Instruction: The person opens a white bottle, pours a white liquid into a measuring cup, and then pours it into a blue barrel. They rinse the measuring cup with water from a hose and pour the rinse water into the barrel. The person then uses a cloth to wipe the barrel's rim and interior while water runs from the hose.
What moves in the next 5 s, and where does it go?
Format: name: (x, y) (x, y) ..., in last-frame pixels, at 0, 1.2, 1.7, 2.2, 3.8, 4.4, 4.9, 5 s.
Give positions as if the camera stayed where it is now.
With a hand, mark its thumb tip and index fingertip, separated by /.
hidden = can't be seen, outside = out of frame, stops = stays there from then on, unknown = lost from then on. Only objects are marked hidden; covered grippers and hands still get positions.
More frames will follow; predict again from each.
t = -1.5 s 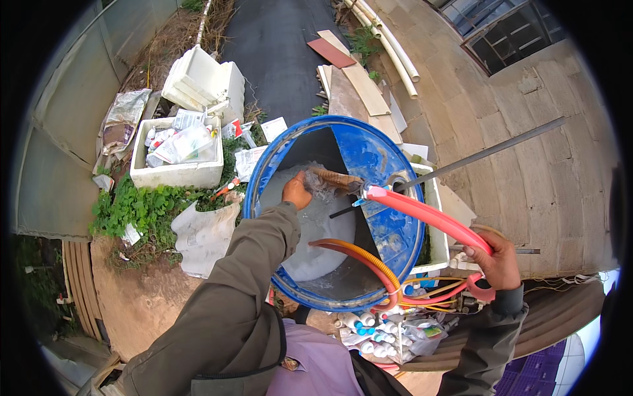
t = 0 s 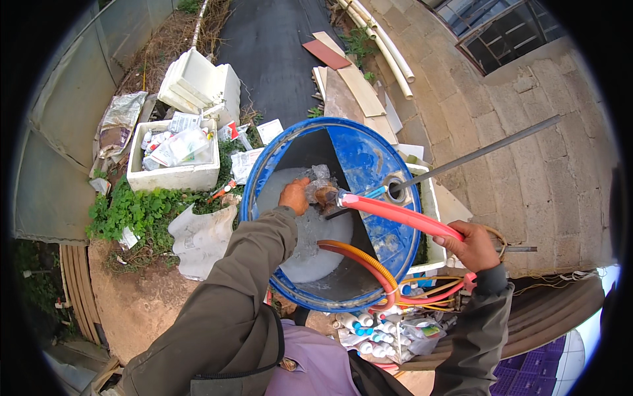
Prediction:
clear plastic measuring cup: (315, 185) (307, 195) (306, 211) (305, 212) (314, 199) (302, 185) stops
red hose with cloth-wrapped end: (405, 217) (367, 212) (351, 225) (358, 238) (365, 220) (434, 219) (431, 209) (421, 204)
left hand: (303, 200)/(309, 182) (298, 205)/(295, 192) (294, 217)/(295, 211) (294, 218)/(297, 208) (302, 206)/(307, 193) (300, 201)/(295, 184) stops
right hand: (436, 241)/(443, 237) (373, 229)/(388, 226) (359, 241)/(373, 239) (363, 255)/(378, 249) (369, 235)/(385, 234) (472, 261)/(480, 253) (465, 249)/(472, 242) (453, 240)/(460, 235)

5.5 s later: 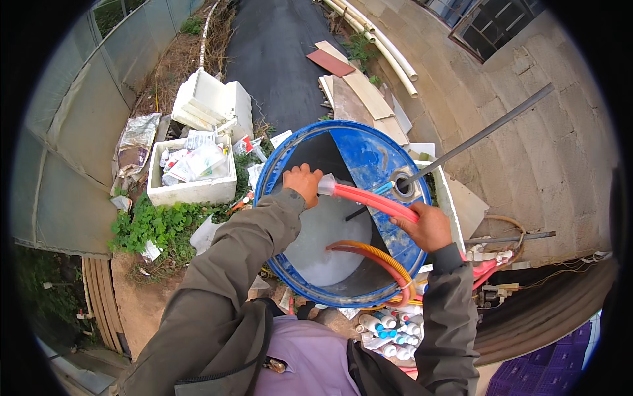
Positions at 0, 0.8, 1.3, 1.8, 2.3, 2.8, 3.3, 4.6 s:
clear plastic measuring cup: (325, 184) (317, 202) (305, 198) (309, 189) (298, 189) (311, 188) (312, 206) (303, 189)
red hose with cloth-wrapped end: (381, 203) (386, 216) (427, 212) (461, 194) (383, 219) (401, 281) (402, 280) (451, 202)
left hand: (309, 194)/(315, 180) (300, 207)/(312, 191) (296, 208)/(296, 193) (307, 205)/(303, 185) (310, 184)/(307, 187) (318, 204)/(315, 184) (313, 220)/(316, 197) (304, 203)/(297, 179)
right hand: (392, 221)/(411, 218) (392, 230)/(412, 226) (463, 249)/(476, 239) (500, 239)/(508, 231) (391, 237)/(405, 227) (347, 273)/(352, 262) (348, 272)/(354, 261) (498, 254)/(506, 236)

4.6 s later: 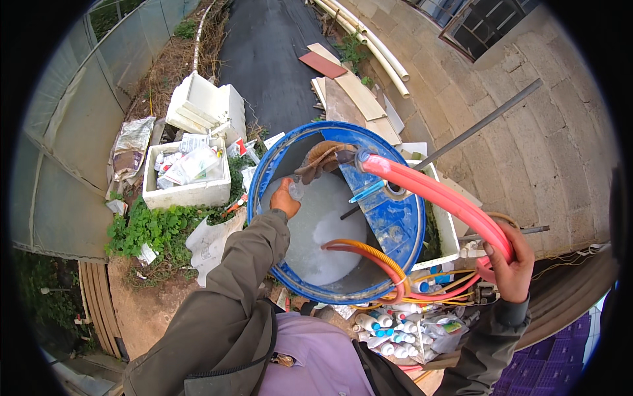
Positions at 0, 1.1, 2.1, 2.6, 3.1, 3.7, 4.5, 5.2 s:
clear plastic measuring cup: (296, 189) hidden (297, 225) (300, 217) (316, 214) (326, 223) (295, 220) (309, 223)
red hose with cloth-wrapped end: (440, 196) (399, 264) (409, 266) stops
left hand: (297, 203)/(290, 180) (299, 205)/(290, 199) (306, 199)/(298, 198) (299, 190)/(291, 190) (304, 194)/(305, 201) (322, 196)/(317, 198) (305, 194)/(299, 190) (299, 203)/(299, 208)
right hand: (489, 246)/(497, 228) (348, 255)/(349, 248) (348, 262)/(349, 262) (350, 264)/(350, 264) (356, 259)/(354, 260) (347, 256)/(349, 252) (343, 252)/(341, 252) (337, 242)/(341, 232)

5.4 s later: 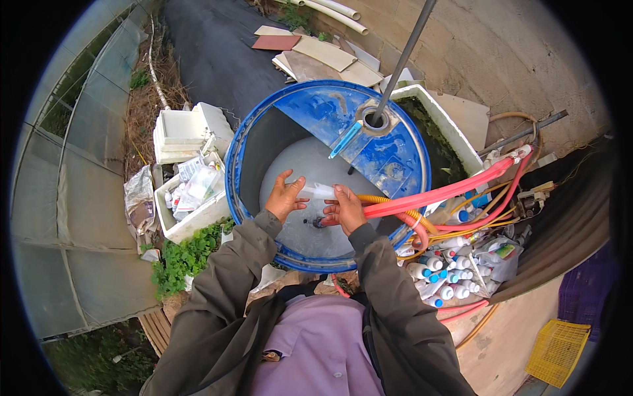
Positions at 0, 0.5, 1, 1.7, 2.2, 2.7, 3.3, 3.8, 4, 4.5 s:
clear plastic measuring cup: (316, 191) (314, 203) (317, 204) (314, 217) (315, 209) (322, 205) (302, 185) (288, 171) (283, 165) (292, 170)
red hose with cloth-wrapped end: (420, 200) (420, 200) (420, 200) (420, 200) (420, 200) (420, 200) (401, 210) (381, 129) (401, 123) (402, 127)
left hand: (301, 181)/(298, 177) (308, 229)/(317, 206) (311, 228)/(320, 201) (305, 233)/(312, 226) (313, 222)/(316, 216) (314, 213)/(315, 211) (283, 187)/(281, 182) (286, 181)/(288, 176) (289, 179)/(291, 173) (295, 179)/(292, 177)
right hand: (337, 187)/(331, 189) (334, 191)/(326, 197) (337, 187)/(328, 192) (320, 226)/(316, 208) (318, 224)/(321, 203) (321, 215)/(323, 194) (341, 216)/(338, 204) (398, 146)/(397, 116) (417, 142)/(416, 108) (426, 147)/(423, 112)

